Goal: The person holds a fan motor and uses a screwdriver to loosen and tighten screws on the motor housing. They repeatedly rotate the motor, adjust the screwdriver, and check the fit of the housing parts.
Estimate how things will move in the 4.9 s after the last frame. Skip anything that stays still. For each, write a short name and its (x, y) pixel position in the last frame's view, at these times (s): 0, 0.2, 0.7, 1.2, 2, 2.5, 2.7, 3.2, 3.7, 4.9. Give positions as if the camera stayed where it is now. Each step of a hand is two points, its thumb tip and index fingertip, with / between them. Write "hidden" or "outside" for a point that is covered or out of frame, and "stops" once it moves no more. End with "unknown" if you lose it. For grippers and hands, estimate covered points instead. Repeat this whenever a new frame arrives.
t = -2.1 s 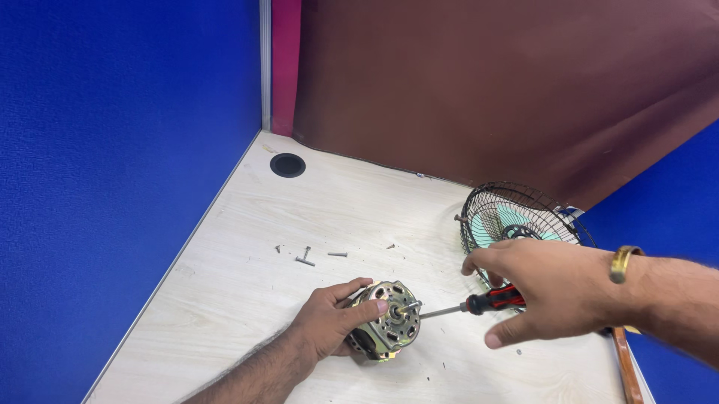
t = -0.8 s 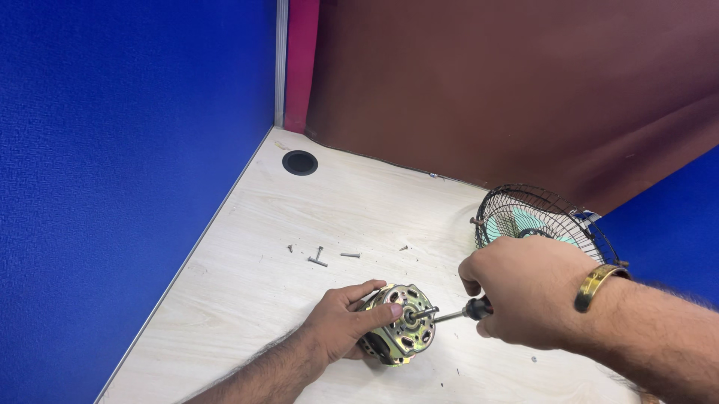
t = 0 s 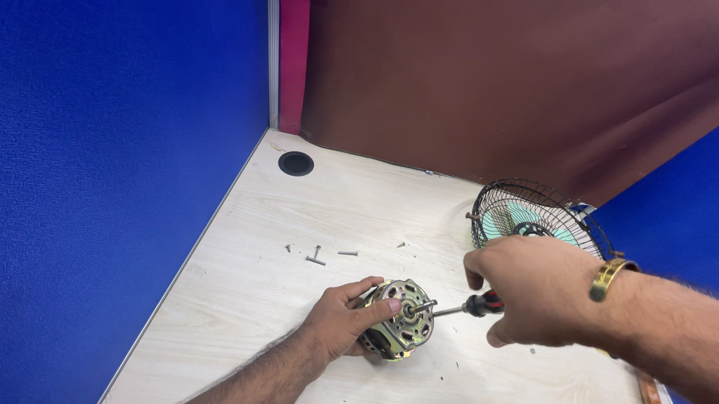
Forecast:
right hand: (493, 341)/(485, 295) (510, 312)/(494, 305) (493, 315)/(493, 300) (516, 300)/(488, 295) (501, 299)/(501, 293) (497, 300)/(497, 296) (495, 300)/(496, 296) (480, 306)/(501, 293) (478, 308)/(505, 296) (490, 315)/(495, 293)

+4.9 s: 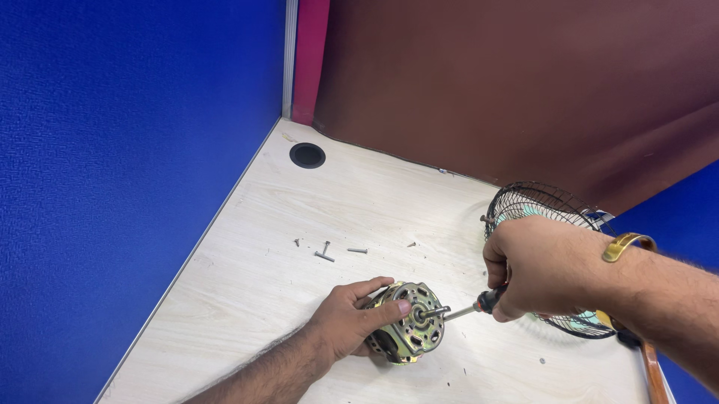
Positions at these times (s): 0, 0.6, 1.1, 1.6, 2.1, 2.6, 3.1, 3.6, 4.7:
right hand: (504, 322)/(509, 299) (499, 322)/(509, 298) (496, 319)/(508, 300) (493, 317)/(514, 302) (504, 323)/(511, 301) (523, 312)/(500, 293) (511, 323)/(504, 309) (513, 310)/(509, 300) (510, 315)/(516, 301)

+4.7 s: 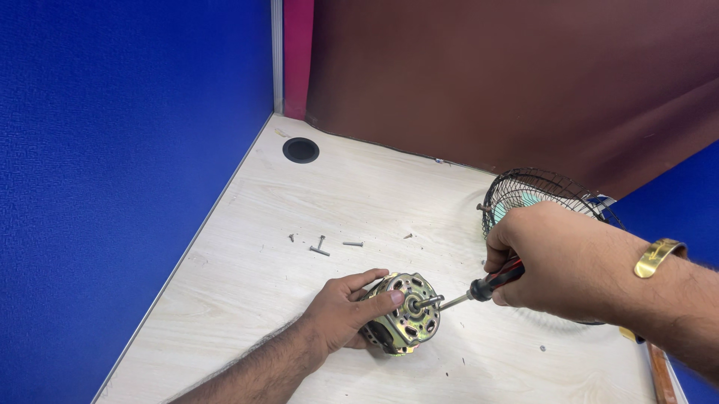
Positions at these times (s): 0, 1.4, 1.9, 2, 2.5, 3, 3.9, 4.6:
right hand: (505, 301)/(511, 286) (497, 304)/(505, 285) (498, 305)/(509, 288) (497, 306)/(509, 286) (494, 305)/(509, 288) (511, 296)/(507, 259) (509, 292)/(518, 271) (547, 268)/(538, 251)

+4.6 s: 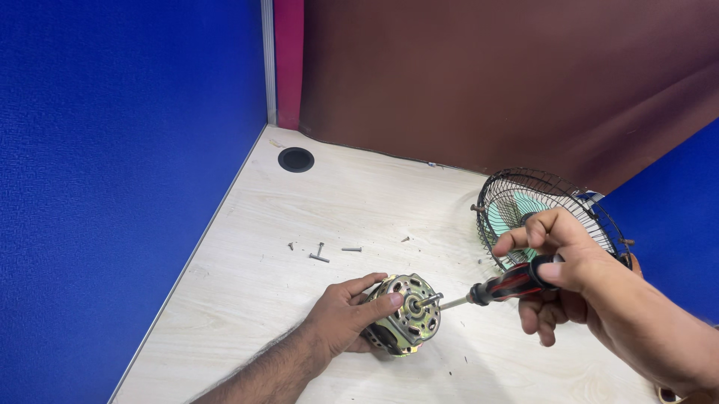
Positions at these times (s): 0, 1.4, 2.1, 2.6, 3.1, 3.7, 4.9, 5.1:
red and black screwdriver: (486, 293) (487, 298) (486, 293) (485, 293) (490, 305) (492, 303) (499, 300) (501, 284)
right hand: (543, 266)/(533, 250) (544, 263)/(519, 272) (547, 249)/(528, 269) (541, 251)/(520, 249) (566, 284)/(538, 279) (566, 274)/(556, 285) (529, 314)/(554, 325) (533, 303)/(541, 291)

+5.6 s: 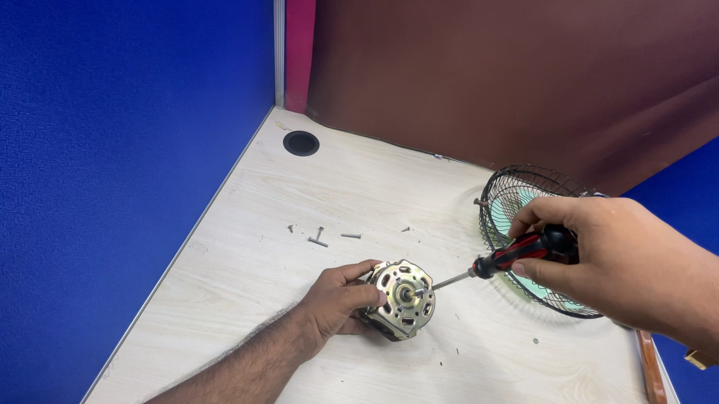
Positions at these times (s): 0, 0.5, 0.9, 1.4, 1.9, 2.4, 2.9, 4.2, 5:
red and black screwdriver: (493, 264) (486, 270) (482, 267) (485, 269) (493, 275) (484, 272) (490, 274) (473, 277) (471, 277)
right hand: (515, 272)/(527, 256) (529, 283)/(529, 252) (516, 275)/(517, 247) (519, 271)/(520, 253) (499, 289)/(491, 267) (496, 278)/(500, 272) (505, 273)/(521, 271) (482, 286)/(497, 275) (476, 284)/(493, 276)

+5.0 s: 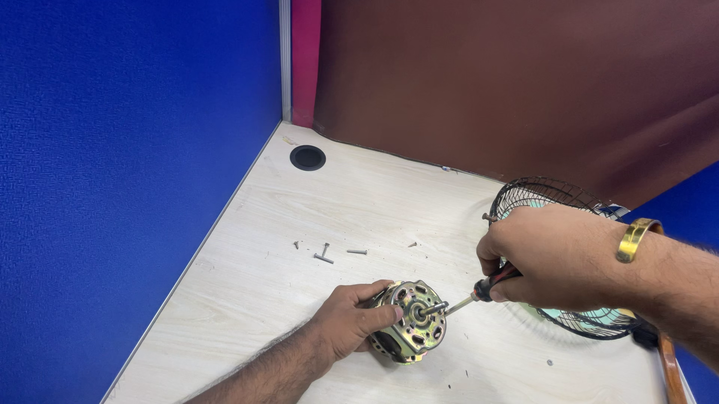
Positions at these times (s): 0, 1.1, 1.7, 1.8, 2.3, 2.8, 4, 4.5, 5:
metal fan motor: (409, 321) (408, 323) (410, 322) (408, 322) (397, 315) (385, 316) (285, 269) (309, 273) (334, 286)
red and black screwdriver: (485, 290) (487, 291) (504, 314) (522, 335) (501, 341) (497, 335) (481, 339) stops
long silver screw: (357, 251) (357, 251) (357, 251) (357, 251) (357, 251) (357, 251) (357, 251) (383, 288) (366, 333)
left hand: (400, 307)/(392, 290) (399, 313)/(390, 290) (399, 312)/(390, 292) (398, 311)/(389, 291) (379, 302)/(385, 291) (365, 307)/(369, 286) (245, 258)/(271, 267) (283, 270)/(293, 256) (310, 286)/(306, 265)
right hand: (491, 298)/(509, 289) (493, 300)/(517, 292) (529, 335)/(565, 337) (546, 360)/(573, 365) (486, 368)/(498, 385) (487, 363)/(513, 356) (398, 293)/(378, 274) (390, 294)/(394, 291) (376, 320)/(376, 324)

